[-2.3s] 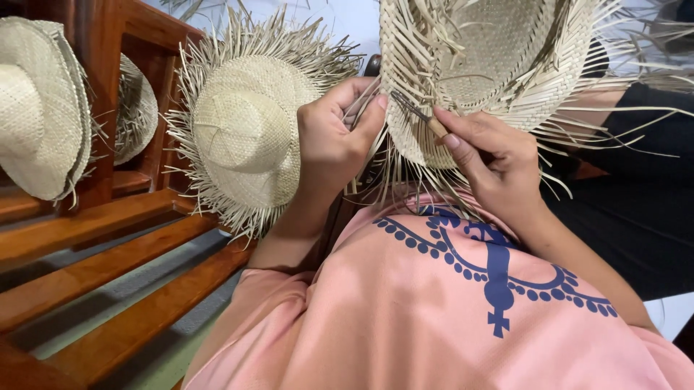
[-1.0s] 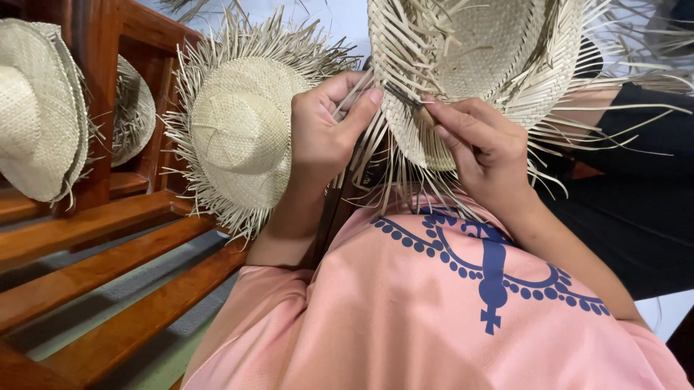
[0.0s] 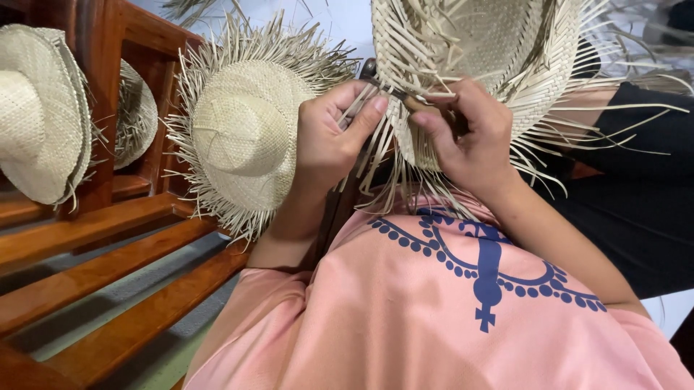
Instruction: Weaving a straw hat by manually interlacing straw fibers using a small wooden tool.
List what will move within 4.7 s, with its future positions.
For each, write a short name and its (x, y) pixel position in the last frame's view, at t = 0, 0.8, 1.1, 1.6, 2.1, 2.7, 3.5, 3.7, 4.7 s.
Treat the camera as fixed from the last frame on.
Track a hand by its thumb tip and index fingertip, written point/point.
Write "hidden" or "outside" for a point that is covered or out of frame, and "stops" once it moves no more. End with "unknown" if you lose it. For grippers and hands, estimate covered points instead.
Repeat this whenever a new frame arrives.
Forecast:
wooden-handled metal weaving tool: (410, 101) (399, 98) (399, 97) (402, 96) (404, 96) (392, 106) (398, 120) (399, 120) (422, 125)
left hand: (386, 99)/(395, 93) (356, 76)/(353, 77) (360, 73)/(359, 73) (348, 71)/(363, 61) (350, 77)/(368, 65) (349, 65)/(350, 73) (361, 94)/(373, 93) (357, 94)/(369, 92) (362, 92)/(370, 81)
right hand: (411, 111)/(424, 99) (406, 114)/(416, 101) (407, 111)/(416, 102) (407, 113)/(433, 115) (409, 113)/(436, 114) (400, 119)/(416, 104) (413, 127)/(393, 113) (426, 132)/(395, 113) (432, 142)/(417, 117)

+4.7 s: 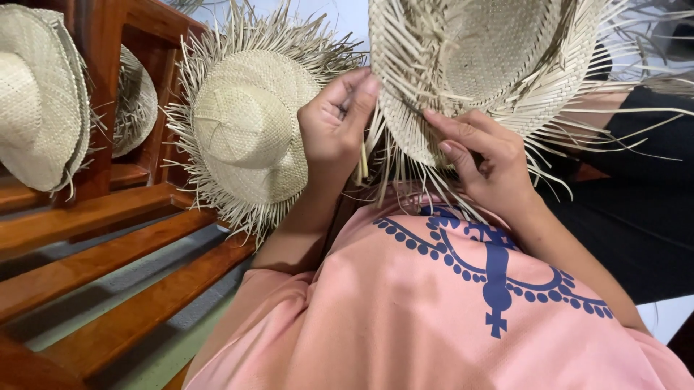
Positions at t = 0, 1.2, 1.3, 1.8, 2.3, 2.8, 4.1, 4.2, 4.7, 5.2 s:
wooden-handled metal weaving tool: (434, 124) (499, 22) (495, 24) (492, 32) (499, 34) (499, 32) (555, 20) (556, 63) (485, 86) (436, 111)
left hand: (375, 86)/(383, 75) (388, 100)/(393, 98) (388, 100)/(394, 97) (388, 100)/(394, 94) (391, 101)/(397, 96) (389, 101)/(394, 98) (379, 90)/(394, 84) (379, 86)/(395, 86) (395, 93)/(405, 89) (386, 97)/(395, 108)
right hand: (444, 141)/(430, 114) (447, 38)/(453, 49) (447, 48)/(457, 63) (440, 61)/(446, 61) (444, 54)/(445, 45) (438, 66)/(452, 36) (500, 0)/outside (492, 39)/(499, 54) (422, 84)/(448, 96) (449, 127)/(445, 99)

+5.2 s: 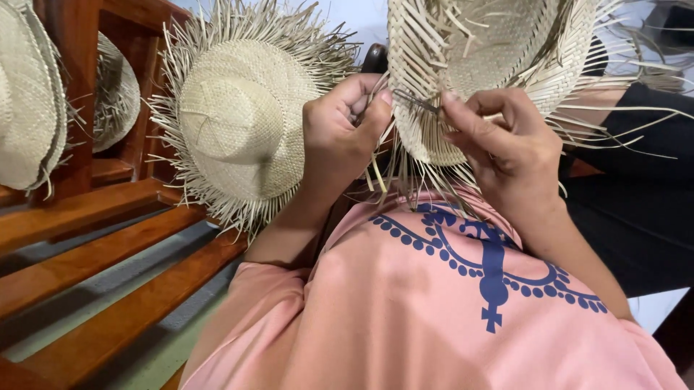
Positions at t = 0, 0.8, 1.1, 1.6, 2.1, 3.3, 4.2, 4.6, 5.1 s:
wooden-handled metal weaving tool: (438, 110) (443, 109) (442, 106) (441, 108) (443, 105) (433, 103) (434, 108) (438, 107) (440, 90)
left hand: (388, 96)/(397, 107) (393, 95)/(403, 99) (393, 92)/(404, 98) (391, 93)/(403, 97) (396, 92)/(409, 89) (403, 87)/(416, 85) (400, 88)/(414, 90) (397, 88)/(406, 101) (400, 92)/(407, 110)
right hand: (451, 126)/(449, 98) (463, 123)/(452, 102) (450, 122)/(449, 103) (456, 125)/(450, 104) (453, 122)/(451, 102) (434, 125)/(447, 93) (435, 135)/(442, 100) (439, 126)/(451, 101) (442, 100)/(449, 88)

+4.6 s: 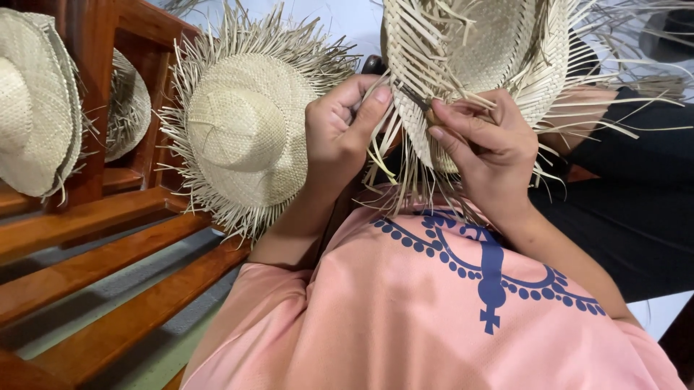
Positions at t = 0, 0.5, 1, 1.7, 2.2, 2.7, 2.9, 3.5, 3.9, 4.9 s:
partly woven straw hat: (477, 60) (477, 57) (482, 52) (477, 53) (479, 54) (478, 54) (480, 55) (472, 51) stops
wooden-handled metal weaving tool: (428, 110) (429, 94) (415, 92) (412, 95) (415, 95) (413, 97) (418, 95) (403, 93) (407, 109) (458, 143)
left hand: (387, 92)/(396, 105) (389, 95)/(398, 113) (372, 67)/(393, 72) (361, 79)/(362, 73) (378, 73)/(379, 68) (381, 71)/(371, 43) (374, 70)/(385, 67) (367, 81)/(356, 75) (374, 79)/(380, 73) (369, 78)/(370, 67)
right hand: (430, 128)/(439, 104) (432, 104)/(437, 92) (420, 111)/(432, 83) (417, 109)/(427, 83) (419, 109)/(429, 91) (416, 109)/(426, 93) (418, 109)/(428, 91) (410, 110)/(422, 95) (424, 121)/(410, 99) (475, 153)/(452, 129)

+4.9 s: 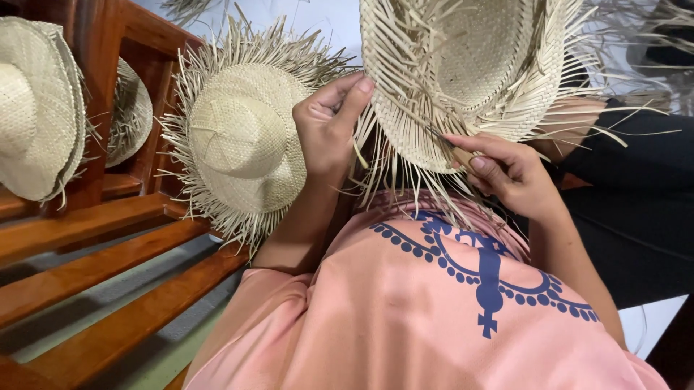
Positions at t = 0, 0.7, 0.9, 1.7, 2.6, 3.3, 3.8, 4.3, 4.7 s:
partly woven straw hat: (464, 61) (471, 63) (472, 64) (468, 66) (468, 66) (471, 54) (479, 49) stops
wooden-handled metal weaving tool: (454, 149) (461, 145) (468, 145) (508, 34) (498, 38) (501, 39) (524, 38) (538, 28) (548, 4)
left hand: (369, 87)/(370, 77) (383, 88)/(383, 90) (384, 88)/(383, 86) (389, 104)/(390, 107) (388, 106)/(390, 109) (389, 103)/(394, 98) (398, 103)/(399, 108) (403, 102)/(403, 100) (398, 100)/(407, 91)
right hand: (471, 159)/(448, 137) (472, 157)/(457, 135) (466, 163)/(458, 137) (433, 58)/(449, 57) (428, 70)/(440, 68) (437, 53)/(436, 59) (457, 55)/(464, 62) (467, 43)/(468, 39) (472, 10)/(468, 15)

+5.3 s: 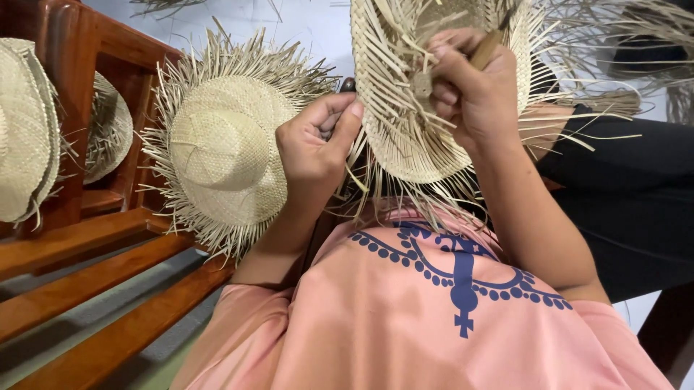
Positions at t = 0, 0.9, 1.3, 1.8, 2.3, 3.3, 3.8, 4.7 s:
partly woven straw hat: (442, 70) (442, 77) (434, 76) (438, 77) (438, 81) (440, 83) (436, 83) (433, 81)
wooden-handled metal weaving tool: (494, 38) (454, 102) (413, 129) (409, 130) (411, 129) (409, 131) (404, 126) (402, 114)
left hand: (358, 108)/(365, 106) (367, 119)/(372, 115) (363, 117)/(365, 118) (364, 115)/(369, 117) (369, 116)/(375, 116) (369, 115)/(373, 110) (366, 113)/(370, 112) (356, 111)/(366, 121)
right hand: (434, 47)/(437, 50) (413, 110)/(420, 103) (436, 144)/(418, 128) (430, 146)/(414, 128) (425, 147)/(417, 131) (416, 152)/(418, 128) (415, 145)/(408, 124) (415, 120)/(407, 113)

